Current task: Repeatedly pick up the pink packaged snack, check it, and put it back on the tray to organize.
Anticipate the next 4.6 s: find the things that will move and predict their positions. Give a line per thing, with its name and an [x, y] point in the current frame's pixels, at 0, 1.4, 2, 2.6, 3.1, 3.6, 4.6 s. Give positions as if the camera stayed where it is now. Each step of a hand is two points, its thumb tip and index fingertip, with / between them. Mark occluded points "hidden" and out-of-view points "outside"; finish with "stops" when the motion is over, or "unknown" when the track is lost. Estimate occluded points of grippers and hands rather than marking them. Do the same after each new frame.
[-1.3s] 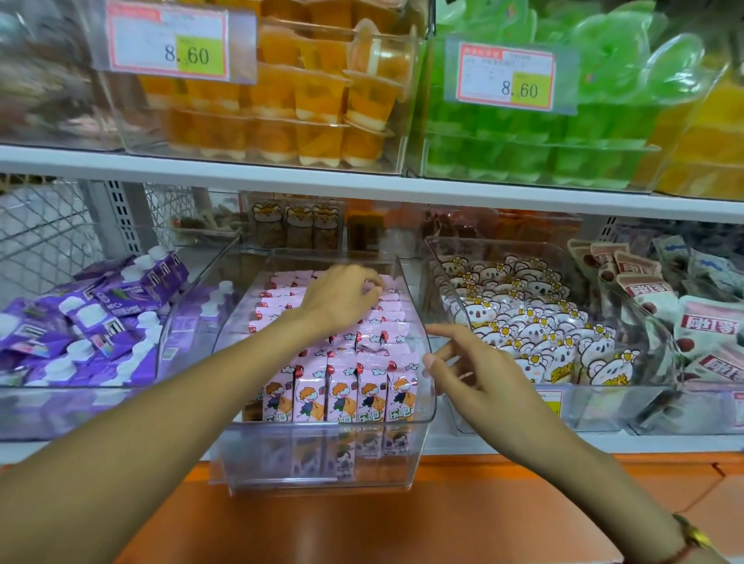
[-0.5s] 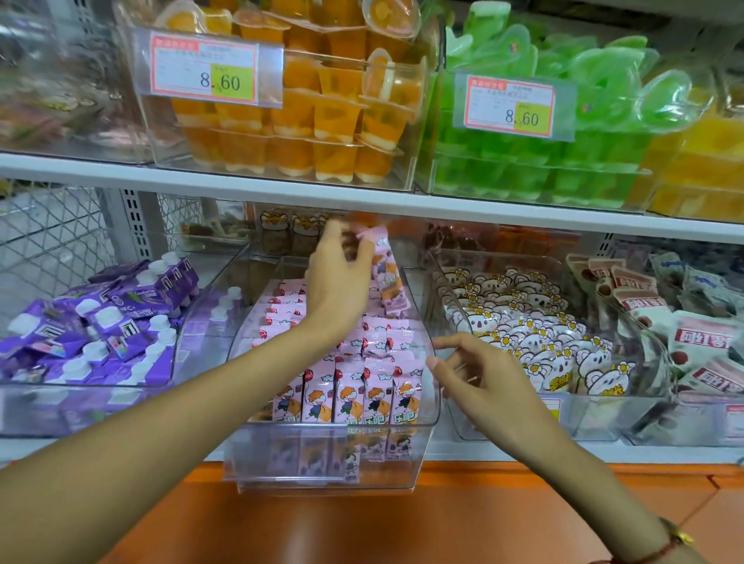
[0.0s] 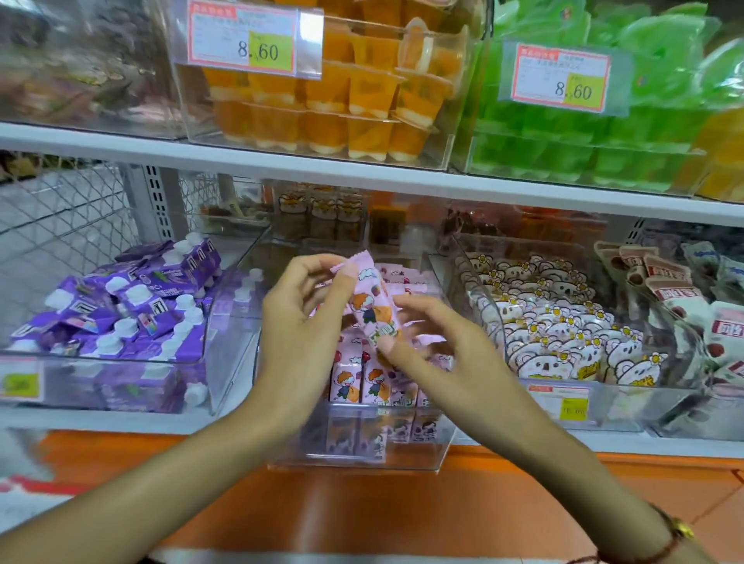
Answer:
pink wrapped snack bar: [372, 301] [393, 281] [386, 293] [365, 281] [385, 294] [392, 245] [417, 286]
left hand: [351, 264]/[354, 263] [392, 305]/[394, 268] [383, 311]/[387, 272] [372, 308]/[368, 274] [377, 308]/[379, 266] [377, 265]/[375, 229] [424, 296]/[401, 309]
right hand: [379, 337]/[379, 306] [405, 299]/[400, 280] [395, 310]/[397, 267] [374, 337]/[394, 272] [411, 299]/[421, 267] [461, 310]/[468, 286] [447, 346]/[443, 304]

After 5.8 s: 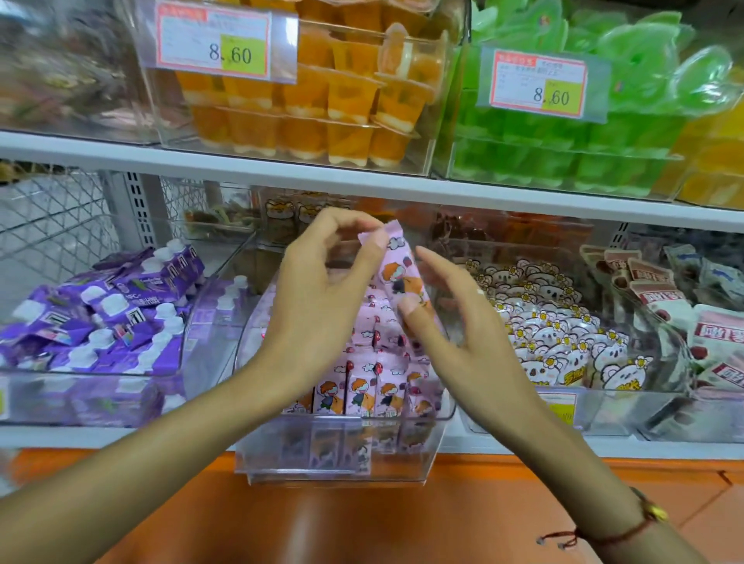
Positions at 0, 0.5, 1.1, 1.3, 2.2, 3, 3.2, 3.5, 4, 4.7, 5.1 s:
pink wrapped snack bar: [401, 276] [379, 289] [384, 287] [381, 290] [377, 301] [377, 277] [376, 291] [392, 281] [375, 262] [414, 300] [414, 313]
left hand: [386, 232]/[391, 230] [365, 335]/[368, 285] [374, 308]/[382, 260] [388, 314]/[379, 263] [375, 294]/[379, 269] [367, 298]/[369, 271] [372, 298]/[344, 239] [372, 289]/[361, 244] [369, 271]/[357, 249] [421, 304]/[423, 285] [406, 315]/[414, 315]
right hand: [403, 297]/[408, 250] [369, 295]/[363, 279] [378, 302]/[384, 279] [373, 309]/[386, 286] [390, 305]/[385, 272] [377, 326]/[392, 271] [397, 313]/[403, 283] [438, 277]/[449, 256] [443, 319]/[450, 295] [435, 347]/[429, 315] [436, 347]/[431, 313]

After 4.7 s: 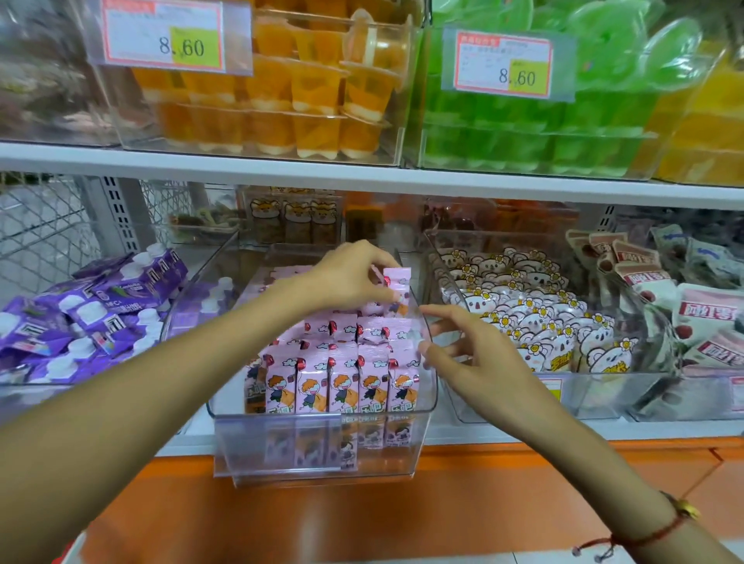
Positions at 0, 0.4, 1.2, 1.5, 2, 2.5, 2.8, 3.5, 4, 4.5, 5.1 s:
pink wrapped snack bar: hidden hidden [381, 284] [332, 299] [356, 298] [355, 292] [350, 298] [345, 288] [342, 297] [343, 291] [325, 295]
left hand: [403, 297]/[405, 278] [389, 309]/[399, 308] [372, 246]/[377, 243] [317, 258]/[325, 250] [353, 338]/[342, 299] [354, 314]/[352, 281] [362, 322]/[352, 277] [336, 315]/[345, 256] [324, 282]/[335, 270] [334, 283]/[329, 266] [320, 267]/[339, 276]
right hand: [416, 340]/[409, 307] [417, 339]/[411, 305] [434, 299]/[426, 284] [340, 305]/[336, 261] [348, 293]/[346, 286] [360, 297]/[350, 273] [340, 305]/[364, 285] [343, 314]/[353, 276] [355, 293]/[346, 278] [349, 297]/[344, 271] [349, 327]/[333, 269]

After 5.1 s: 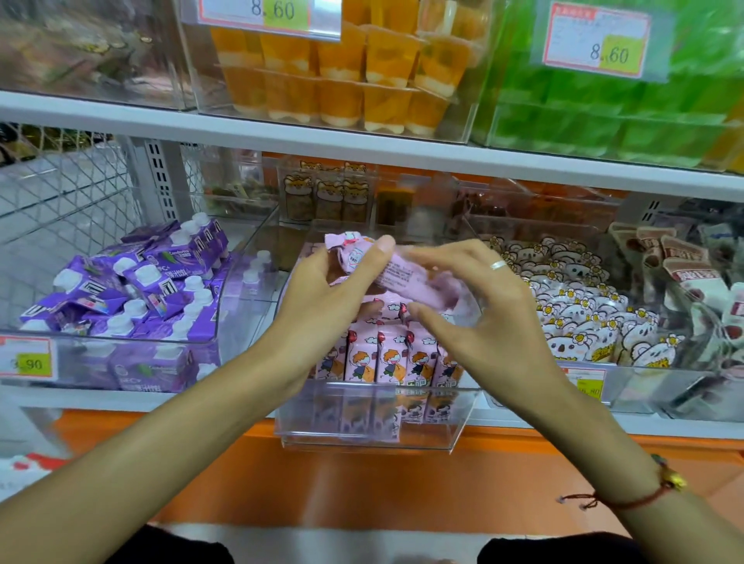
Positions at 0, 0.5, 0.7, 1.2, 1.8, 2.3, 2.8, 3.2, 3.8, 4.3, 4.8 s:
pink wrapped snack bar: [389, 270] [416, 249] [372, 236] [511, 226] [524, 241] [453, 263] [438, 297] [446, 302] hidden hidden hidden
pink wrapped snack bar: hidden hidden hidden hidden hidden hidden hidden hidden [451, 290] [375, 265] [400, 270]
left hand: [388, 241]/[401, 253] [391, 254]/[394, 230] [362, 241]/[358, 222] [420, 263]/[433, 245] [443, 303]/[441, 312] [445, 324]/[447, 312] [444, 321]/[447, 314] [438, 292]/[449, 288] [445, 250]/[446, 253] [356, 216]/[365, 207] [421, 301]/[394, 255]
right hand: [410, 303]/[404, 243] [466, 256]/[461, 228] [455, 266]/[445, 251] [495, 243]/[513, 218] [519, 243]/[540, 216] [446, 268]/[466, 238] [432, 299]/[437, 287] [462, 315]/[457, 302] [455, 341]/[450, 325] [374, 266]/[360, 259] [398, 266]/[382, 266]

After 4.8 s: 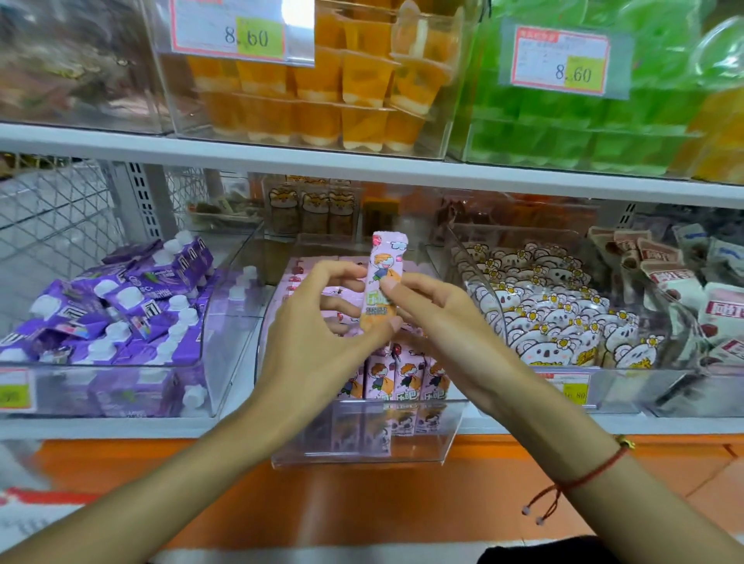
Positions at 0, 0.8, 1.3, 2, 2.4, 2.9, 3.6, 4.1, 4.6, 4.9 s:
pink wrapped snack bar: [382, 285] [387, 300] [382, 275] [360, 265] [414, 277] [415, 310] [430, 337] hidden hidden hidden
pink wrapped snack bar: [436, 381] [436, 381] [436, 381] [436, 381] [436, 381] [436, 381] [436, 381] [438, 386] [410, 285] [378, 298]
left hand: [404, 316]/[376, 271] [380, 288]/[396, 300] [376, 294]/[387, 259] [369, 280]/[362, 269] [401, 314]/[395, 269] [414, 313]/[400, 274] [444, 338]/[431, 326] [463, 371]/[455, 354] [407, 233]/[413, 223] [342, 249]/[342, 233]
right hand: [381, 282]/[366, 281] [395, 280]/[389, 286] [388, 293]/[386, 259] [376, 315]/[386, 253] [441, 263]/[437, 253] [466, 321]/[471, 292] [459, 339]/[454, 306] [461, 336]/[453, 308] [429, 277]/[406, 259] [386, 284]/[369, 277]

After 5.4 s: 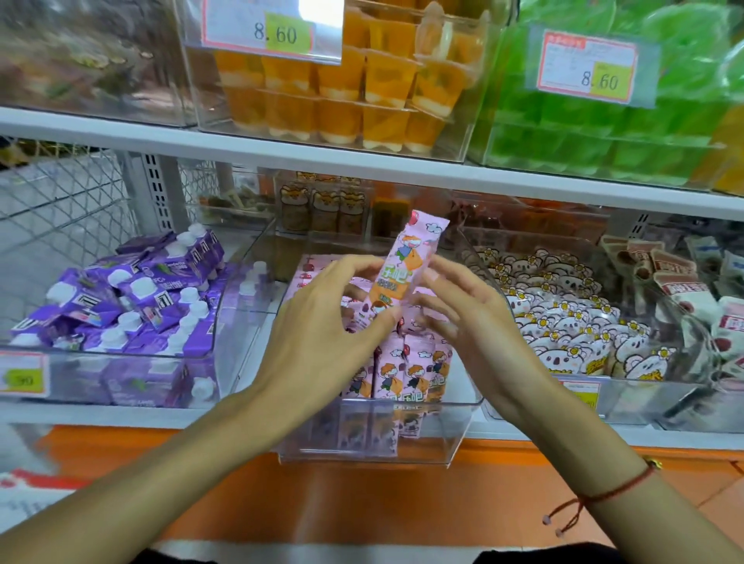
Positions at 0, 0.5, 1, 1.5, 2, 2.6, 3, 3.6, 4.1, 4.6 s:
pink wrapped snack bar: [401, 270] [407, 273] [409, 284] [408, 275] [399, 296] [393, 279] [445, 355] [445, 378] stops
left hand: [406, 305]/[395, 261] [425, 305]/[404, 266] [399, 311]/[401, 266] [397, 307]/[402, 257] [396, 277]/[389, 277] [390, 262]/[403, 275] [450, 354]/[454, 326] [453, 360]/[458, 323] [302, 299]/[286, 298] [291, 309]/[307, 297]
right hand: [421, 271]/[410, 254] [406, 276]/[413, 268] [415, 315]/[418, 269] [424, 301]/[424, 247] [427, 280]/[395, 275] [415, 319]/[414, 276] [477, 350]/[468, 317] [464, 351]/[469, 317] [463, 317]/[466, 298] [467, 316]/[467, 323]

